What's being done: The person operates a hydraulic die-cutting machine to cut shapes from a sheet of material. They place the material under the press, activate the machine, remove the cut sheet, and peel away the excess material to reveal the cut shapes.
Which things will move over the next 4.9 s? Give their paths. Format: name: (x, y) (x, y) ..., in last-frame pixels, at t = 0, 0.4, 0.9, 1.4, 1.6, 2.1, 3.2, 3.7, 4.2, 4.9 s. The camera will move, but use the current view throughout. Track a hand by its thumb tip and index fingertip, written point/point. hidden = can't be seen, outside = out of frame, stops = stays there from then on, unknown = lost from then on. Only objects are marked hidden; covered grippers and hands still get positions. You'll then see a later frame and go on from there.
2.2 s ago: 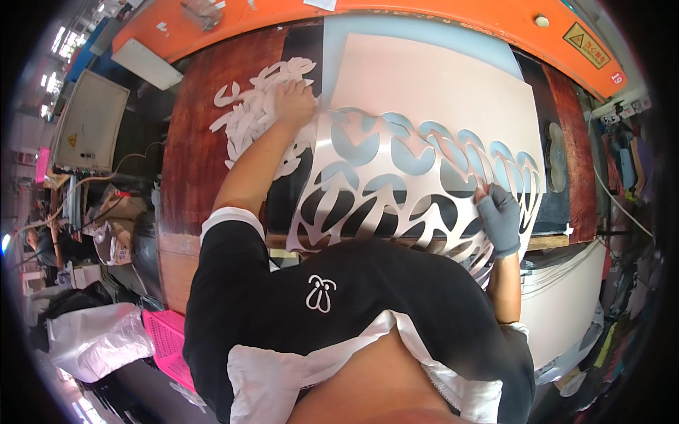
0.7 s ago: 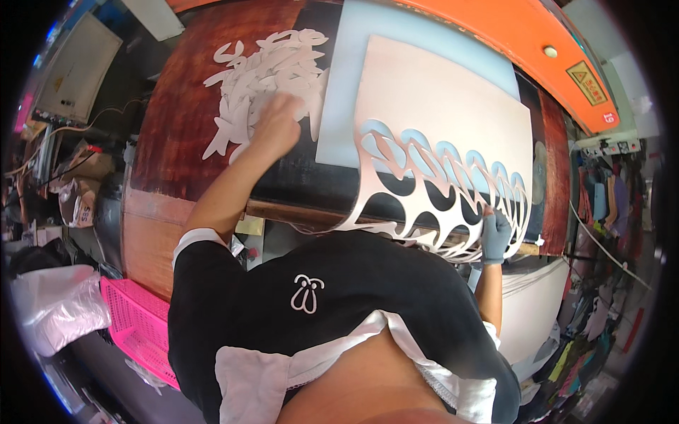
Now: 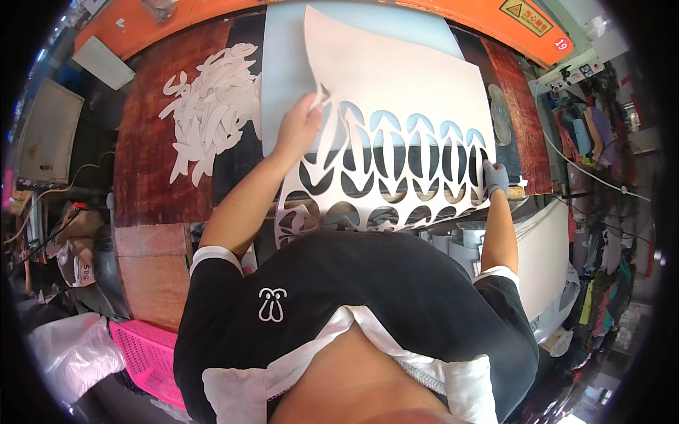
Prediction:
pale sheet with cut-out holes: (398, 127) (384, 140) (375, 135) (373, 131) (367, 131) (368, 134) (373, 126) stops
dark metal cutting die: (500, 114) (500, 114) (500, 114) (500, 114) (500, 114) (500, 114) (474, 86) (349, 80) (327, 77) (303, 89)
left hand: (318, 108)/(319, 101) (286, 183)/(286, 177) (316, 134)/(313, 108) (317, 121)/(317, 99) (279, 119)/(267, 105) (269, 162)/(263, 157) (343, 161)/(337, 134) (325, 154)/(320, 136) (288, 159)/(289, 143) (288, 159)/(290, 143)
right hand: (484, 161)/(493, 167) (494, 171)/(493, 178) (488, 161)/(487, 163) (462, 137)/(472, 128) (464, 135)/(471, 126) (460, 134)/(469, 126) (475, 113)/(481, 101) (355, 116)/(371, 87) (334, 114)/(347, 89) (308, 136)/(317, 97)

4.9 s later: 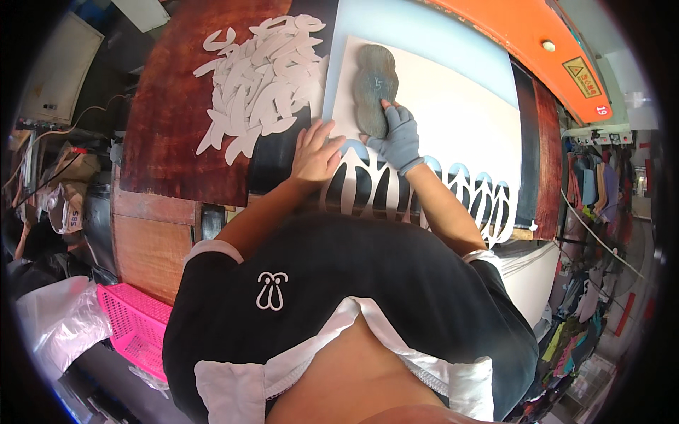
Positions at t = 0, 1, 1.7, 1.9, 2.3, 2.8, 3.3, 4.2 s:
pale sheet with cut-out holes: (426, 143) (426, 143) (426, 143) (426, 143) (426, 143) (427, 143) (425, 163) (416, 182)
dark metal cutting die: (375, 90) (365, 86) (362, 87) (362, 87) (361, 86) (359, 88) hidden hidden
red-brown sliding table with blue cutting pad: (361, 106) (361, 106) (361, 106) (361, 106) (361, 106) (369, 99) (385, 115) (375, 127)
left hand: (337, 155)/(343, 139) (337, 155)/(343, 139) (339, 155)/(343, 140) (339, 156)/(343, 140) (331, 168)/(331, 147) (324, 184)/(311, 183) (309, 160)/(298, 169) (296, 152)/(285, 157)
right hand: (363, 137)/(384, 100) (361, 134)/(378, 103) (355, 135)/(371, 107) (356, 136)/(372, 107) (441, 166)/(456, 152) (484, 202)/(491, 197) (540, 191)/(533, 186) (503, 176)/(499, 179)

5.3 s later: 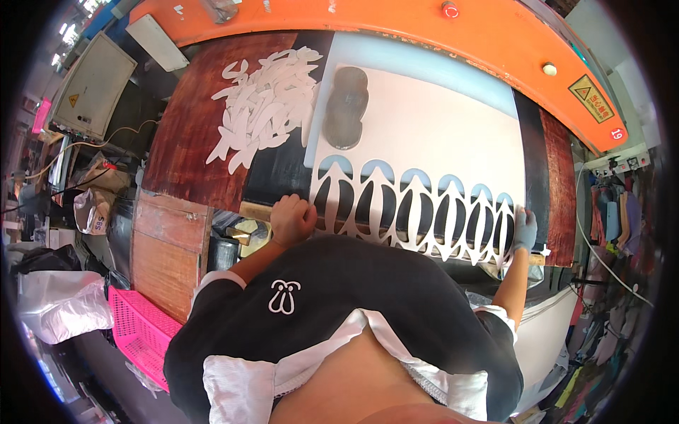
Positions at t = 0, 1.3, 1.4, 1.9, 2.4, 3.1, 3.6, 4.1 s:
pale sheet with cut-out holes: (424, 164) (420, 200) (420, 200) (420, 200) (420, 200) (432, 200) (461, 234) (450, 247)
dark metal cutting die: (346, 107) (357, 128) (359, 128) (408, 133) (407, 136) (406, 138) (406, 137) hidden
red-brown sliding table with blue cutting pad: (371, 132) (374, 155) (374, 155) (374, 155) (374, 155) (388, 158) (424, 189) (423, 219)
left hand: (312, 207)/(304, 214) (339, 175)/(334, 152) (341, 175)/(336, 152) (345, 176)/(340, 154) (349, 176)/(344, 154) (338, 231)/(331, 217) (337, 227)/(337, 216) (324, 215)/(325, 207)
right hand: (523, 207)/(526, 209) (343, 174)/(369, 139) (347, 175)/(370, 142) (400, 174)/(421, 147) (400, 180)/(420, 152) (493, 242)/(508, 231) (497, 240)/(504, 237) (576, 229)/(569, 228)

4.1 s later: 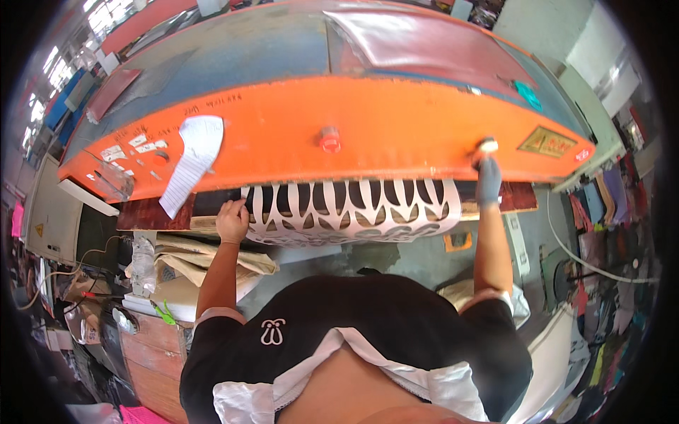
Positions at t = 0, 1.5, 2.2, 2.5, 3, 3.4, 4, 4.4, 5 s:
pale sheet with cut-out holes: (352, 207) (360, 285) (368, 345) (368, 345) (368, 345) (368, 345) (381, 324) (381, 334) (388, 354)
dark metal cutting die: hidden (303, 230) (312, 287) (334, 267) (361, 274) (364, 274) (363, 271) (359, 284) hidden
red-brown sliding table with blue cutting pad: (329, 201) (322, 273) (318, 329) (318, 329) (318, 329) (318, 329) (349, 324) (363, 336) (370, 363)
left hand: (243, 208)/(243, 200) (256, 341)/(254, 340) (294, 323)/(285, 303) (296, 321)/(290, 302) (297, 320)/(295, 303) (296, 328)/(294, 314) (281, 383)/(268, 373) (268, 376)/(261, 368) (260, 382)/(257, 376)
right hand: (483, 155)/(477, 159) (501, 299)/(499, 302) (326, 344)/(337, 312) (336, 324)/(351, 291) (360, 334)/(376, 301) (368, 335)/(383, 301) (476, 349)/(484, 344) (518, 327)/(517, 319) (509, 325)/(508, 325)

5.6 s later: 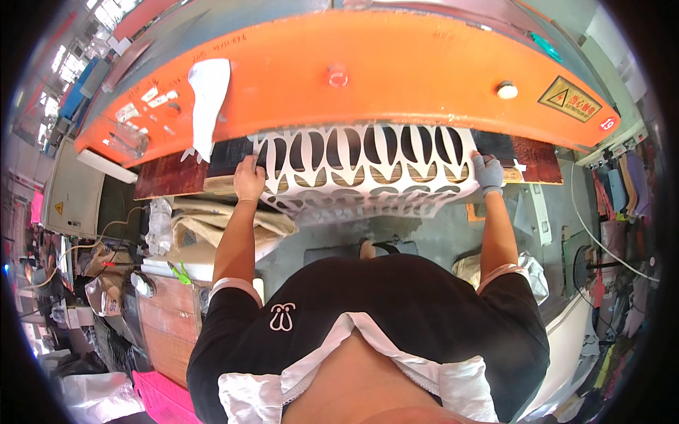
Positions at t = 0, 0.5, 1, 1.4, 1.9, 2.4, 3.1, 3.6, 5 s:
pale sheet with cut-out holes: (366, 159) (363, 187) (375, 235) (363, 230) (363, 230) (363, 230) (363, 230) (360, 228) (346, 267)
dark metal cutting die: hidden (343, 149) (349, 201) (331, 200) (330, 200) (371, 197) (371, 187) (364, 200) hidden
red-brown sliding table with blue cutting pad: (350, 157) (333, 187) (340, 219) (337, 216) (337, 216) (337, 216) (337, 216) (335, 226) (347, 272)
left hand: (258, 166)/(255, 156) (256, 256)/(254, 246) (257, 317)/(255, 308) (245, 303)/(230, 285) (310, 266)/(306, 245) unknown
right hand: (475, 152)/(477, 160) (470, 222)/(485, 207) (418, 241)/(440, 220) (398, 242)/(421, 222) (320, 247)/(344, 213) (365, 246)/(387, 213) (376, 232)/(397, 201) (439, 311)/(446, 308) (485, 276)/(488, 274)

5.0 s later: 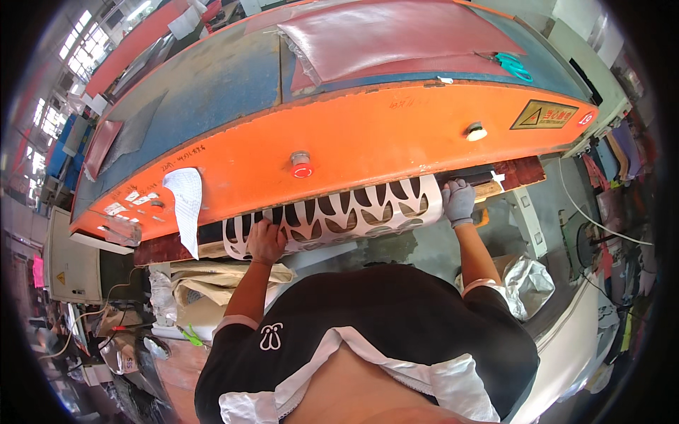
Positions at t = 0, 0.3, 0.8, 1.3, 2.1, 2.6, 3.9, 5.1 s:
pale sheet with cut-out holes: (334, 214) (334, 213) (331, 213) (336, 252) (350, 306) (350, 306) (338, 313) (334, 342)
dark metal cutting die: hidden hidden hidden (334, 211) (351, 263) (387, 252) (381, 261) hidden
red-brown sliding table with blue cutting pad: (334, 212) (340, 205) (336, 213) (324, 253) (337, 293) (337, 293) (345, 310) (370, 323)
left hand: (281, 231)/(276, 229) (276, 227)/(272, 224) (279, 249)/(277, 247) (298, 335)/(294, 329) (343, 320)/(335, 301) (340, 318)/(332, 297) (313, 373)/(302, 371) (254, 352)/(249, 349)
right hand: (446, 184)/(450, 185) (439, 183)/(442, 185) (448, 203)/(449, 205) (478, 276)/(480, 280) (352, 308)/(368, 275) (389, 298)/(406, 266) (466, 333)/(477, 323) (437, 321)/(440, 317)

